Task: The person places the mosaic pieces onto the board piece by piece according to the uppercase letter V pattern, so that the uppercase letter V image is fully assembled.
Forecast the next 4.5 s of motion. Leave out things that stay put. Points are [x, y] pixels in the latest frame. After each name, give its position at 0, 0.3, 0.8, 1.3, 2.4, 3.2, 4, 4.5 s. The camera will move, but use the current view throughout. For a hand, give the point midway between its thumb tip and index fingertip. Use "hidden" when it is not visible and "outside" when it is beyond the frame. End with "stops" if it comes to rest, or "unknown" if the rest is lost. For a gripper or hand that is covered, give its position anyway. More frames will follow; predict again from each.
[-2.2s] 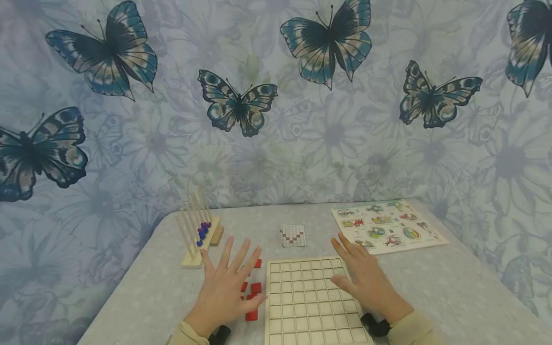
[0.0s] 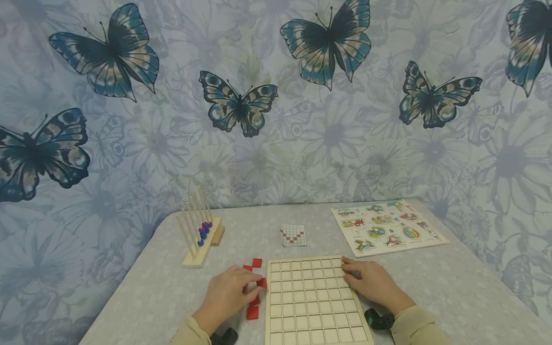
red square tile: [262, 283] [275, 287] [312, 311] [316, 318] [316, 320] stops
left hand: [256, 284] [268, 289] [307, 311] [308, 323] [309, 326] [308, 326] [305, 325] [292, 296]

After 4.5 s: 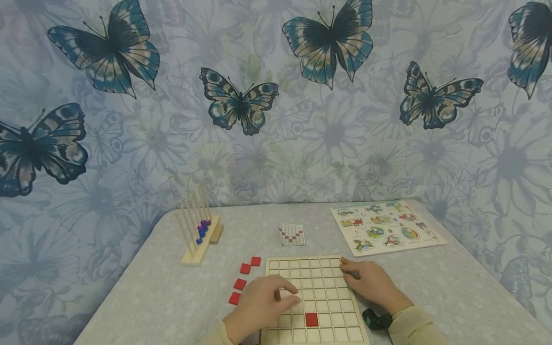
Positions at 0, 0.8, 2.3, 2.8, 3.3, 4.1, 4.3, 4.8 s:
red square tile: [246, 269] [246, 267] [245, 270] [249, 270] [264, 278] [289, 302] [293, 305] [298, 308]
left hand: [291, 295] [240, 268] [235, 266] [239, 264] [256, 274] [280, 296] [283, 299] [287, 303]

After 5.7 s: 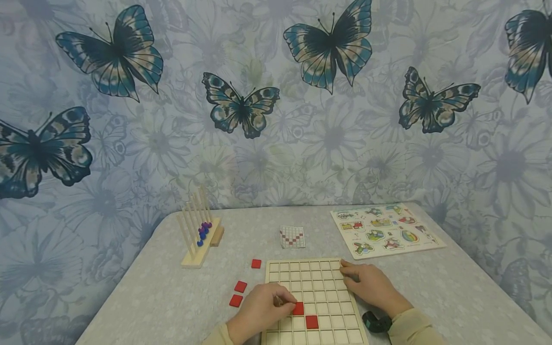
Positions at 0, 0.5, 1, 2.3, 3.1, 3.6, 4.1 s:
left hand: [289, 305] [290, 306] [289, 303] [251, 266] [253, 272] stops

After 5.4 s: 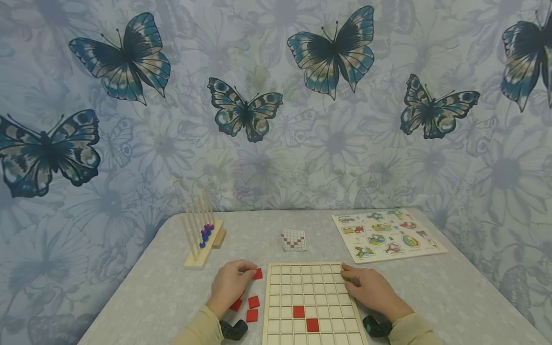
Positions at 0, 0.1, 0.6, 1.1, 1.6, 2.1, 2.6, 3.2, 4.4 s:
red square tile: [258, 274] [258, 274] [259, 275] [270, 282] [281, 293] [286, 297] stops
left hand: [250, 269] [250, 269] [251, 270] [262, 278] [274, 288] [279, 291] [280, 294] [280, 295] [246, 275]

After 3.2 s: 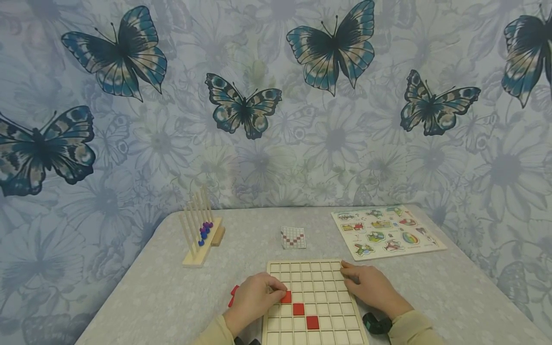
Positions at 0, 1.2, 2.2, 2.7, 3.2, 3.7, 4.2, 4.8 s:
red square tile: [235, 290] [235, 290] [239, 290] [240, 288] [241, 288] [244, 285] [257, 281] [273, 284]
left hand: [280, 293] [245, 274] [230, 292] [231, 290] [231, 285] [235, 280] [249, 277] [265, 279]

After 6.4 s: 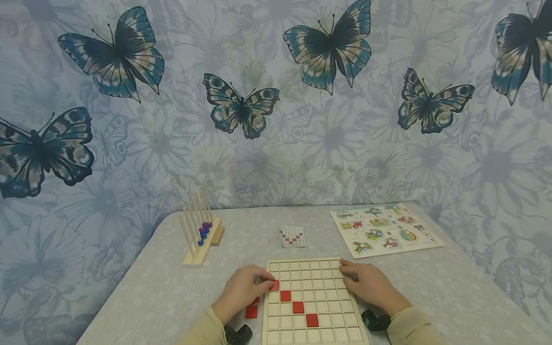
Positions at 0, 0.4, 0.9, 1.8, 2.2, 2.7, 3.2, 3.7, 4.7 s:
red square tile: [255, 300] [255, 300] [255, 300] [254, 301] [255, 299] [254, 295] [254, 292] [256, 289] [283, 290]
left hand: [268, 283] [267, 283] [256, 278] [247, 292] [247, 297] [246, 295] [247, 290] [249, 285] [274, 285]

